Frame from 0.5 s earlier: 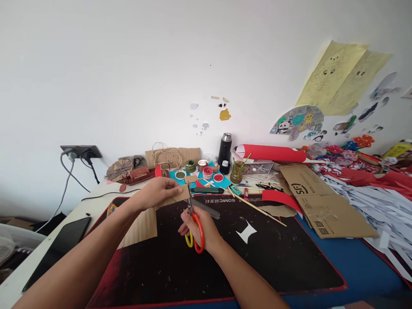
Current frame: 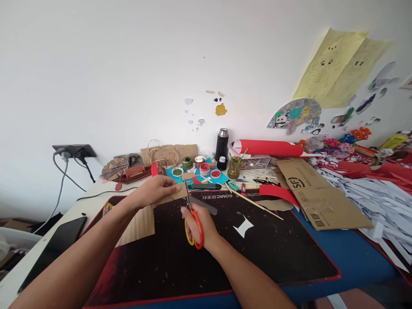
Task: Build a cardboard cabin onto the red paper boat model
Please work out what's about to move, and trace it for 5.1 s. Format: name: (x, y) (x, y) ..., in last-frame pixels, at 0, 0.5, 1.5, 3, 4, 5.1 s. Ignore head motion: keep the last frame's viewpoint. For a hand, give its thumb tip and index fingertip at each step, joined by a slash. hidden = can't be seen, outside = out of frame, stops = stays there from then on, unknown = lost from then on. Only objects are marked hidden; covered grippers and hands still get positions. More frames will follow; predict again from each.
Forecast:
scissors with red and yellow handles: (191, 215) (190, 217) (195, 206) (196, 209) (193, 213) (198, 204)
brown cardboard piece with a narrow strip: (144, 215) (142, 217) (139, 221) (152, 253) (185, 175) (158, 220)
left hand: (183, 189)/(170, 194) (183, 190)/(171, 197) (179, 192)/(167, 198) (186, 202)/(178, 202) (142, 157)/(142, 159) (181, 174)/(168, 172)
right hand: (181, 207)/(184, 218) (179, 210)/(183, 220) (187, 198)/(186, 208) (188, 201)/(187, 210) (183, 203)/(180, 213) (189, 197)/(183, 201)

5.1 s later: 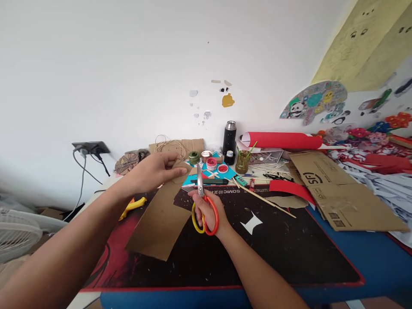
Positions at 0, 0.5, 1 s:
scissors with red and yellow handles: (203, 199) (202, 190) (200, 181)
brown cardboard piece with a narrow strip: (162, 215) (159, 219) (180, 220)
left hand: (185, 169)/(171, 167) (190, 174)/(173, 175) (187, 172)/(180, 175)
right hand: (194, 193)/(188, 196) (193, 180)/(190, 186) (180, 176)/(190, 181)

